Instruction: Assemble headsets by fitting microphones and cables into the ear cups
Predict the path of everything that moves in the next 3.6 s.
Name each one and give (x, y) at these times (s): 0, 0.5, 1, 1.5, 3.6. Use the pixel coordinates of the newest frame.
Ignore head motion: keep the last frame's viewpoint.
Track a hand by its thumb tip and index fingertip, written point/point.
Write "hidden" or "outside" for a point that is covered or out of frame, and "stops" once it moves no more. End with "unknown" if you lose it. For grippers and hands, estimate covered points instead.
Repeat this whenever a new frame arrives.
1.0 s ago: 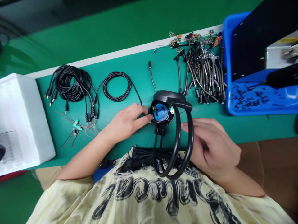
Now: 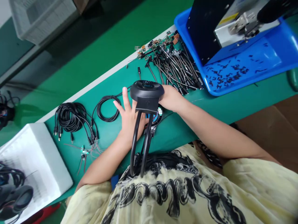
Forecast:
black headset with microphone and coiled cable: (145, 118) (144, 117) (145, 117) (145, 117) (47, 57)
left hand: (152, 117)/(151, 96) (152, 121)/(147, 96) (152, 117)/(147, 94) (151, 118)/(146, 95) outside
right hand: (152, 98)/(152, 98) (153, 100)/(157, 97) (153, 100)/(159, 98) (155, 100)/(157, 99) (108, 85)/(99, 78)

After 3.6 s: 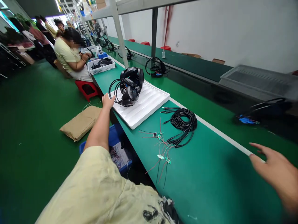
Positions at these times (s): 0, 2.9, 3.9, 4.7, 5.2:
black headset with blue ear cup: (123, 92) outside outside outside outside
left hand: (115, 95)/(111, 95) outside outside (211, 204)/(233, 219) (239, 203)/(253, 214)

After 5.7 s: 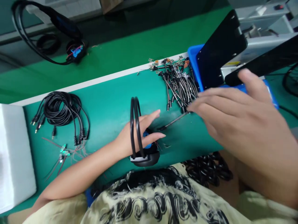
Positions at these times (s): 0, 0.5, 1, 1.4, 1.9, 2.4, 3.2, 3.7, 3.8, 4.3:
gooseneck microphone: (175, 121) (143, 93) (146, 98) (148, 102) (145, 105) (148, 107) stops
left hand: (160, 136)/(163, 116) (149, 109)/(155, 112) (154, 106)/(159, 107) (165, 130)/(167, 118) (159, 129)/(161, 120) (152, 143)/(159, 139) (152, 139)/(155, 134) (149, 136)/(153, 134) (151, 137)/(153, 136) (153, 139)/(155, 134)
right hand: (203, 109)/(191, 117) (166, 130)/(163, 120) (163, 132)/(161, 132) (167, 126)/(165, 128) (160, 126)/(157, 127) (167, 133)/(164, 129) (155, 138)/(158, 135) (158, 134)/(161, 134) stops

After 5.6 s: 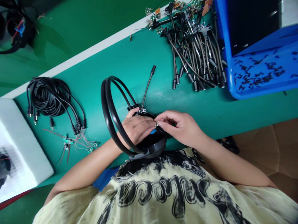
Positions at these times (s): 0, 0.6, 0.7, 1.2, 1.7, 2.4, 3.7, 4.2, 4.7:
black headset with blue ear cup: (135, 124) (134, 126) (133, 126) (131, 127) (131, 127) (129, 129) hidden hidden (139, 125)
black electric screwdriver: hidden hidden hidden hidden hidden hidden (221, 76) (193, 86) (240, 64)
right hand: (159, 123)/(156, 123) (164, 118)/(159, 115) stops

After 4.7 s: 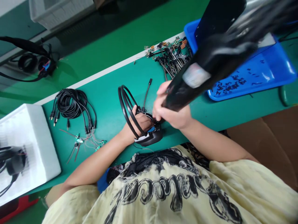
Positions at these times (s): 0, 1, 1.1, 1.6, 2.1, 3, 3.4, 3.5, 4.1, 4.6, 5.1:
black headset with blue ear cup: (141, 123) (139, 123) (138, 123) (139, 125) (140, 129) (135, 132) (133, 131) (133, 131) (132, 132) (136, 130) (134, 130)
gooseneck microphone: (147, 95) (162, 102) (162, 102) (159, 102) (164, 101) (169, 140) (168, 141) (168, 140) hidden hidden hidden
black electric screwdriver: (200, 73) hidden hidden (226, 71) hidden hidden hidden hidden hidden hidden hidden
left hand: (152, 123)/(153, 124) (145, 126)/(148, 123) (138, 128)/(140, 125) (129, 127)/(130, 126) (153, 137)/(151, 128) (152, 146)/(156, 130) (148, 146)/(155, 138) (147, 144)/(155, 138) (147, 142)/(153, 136) (149, 140)/(149, 133) (148, 133)/(152, 130)
right hand: (158, 106)/(163, 87) (162, 118)/(154, 118) (162, 118)/(153, 118) (160, 119)/(152, 118) (165, 121)/(155, 117) (171, 145)/(160, 136) (169, 145)/(160, 136) (169, 144)/(160, 136) (167, 142)/(159, 133) (154, 132)/(161, 133) (157, 132)/(155, 130)

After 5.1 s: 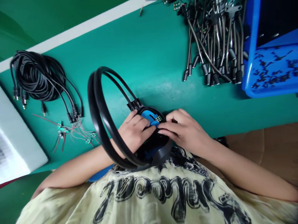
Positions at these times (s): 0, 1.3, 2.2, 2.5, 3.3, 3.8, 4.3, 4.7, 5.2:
black headset with blue ear cup: (133, 126) (131, 127) (123, 131) (136, 114) (141, 115) (145, 117) (154, 109) (154, 109) (151, 111)
gooseneck microphone: hidden hidden (171, 81) (121, 72) (116, 69) (111, 66) (142, 31) (135, 34) (130, 37)
coiled black cable with circuit board: hidden hidden hidden hidden (10, 98) outside (6, 79) outside outside
left hand: (151, 131)/(156, 127) (152, 127)/(153, 122) (152, 133)/(153, 125) (150, 143)/(154, 136) (5, 129)/(35, 121) (25, 78)/(44, 73) (113, 85)/(114, 96) (138, 119)/(131, 106) (131, 115)/(130, 114)
right hand: (162, 131)/(160, 128) (174, 131)/(161, 122) (142, 140)/(125, 130) (156, 100)/(131, 94) unknown

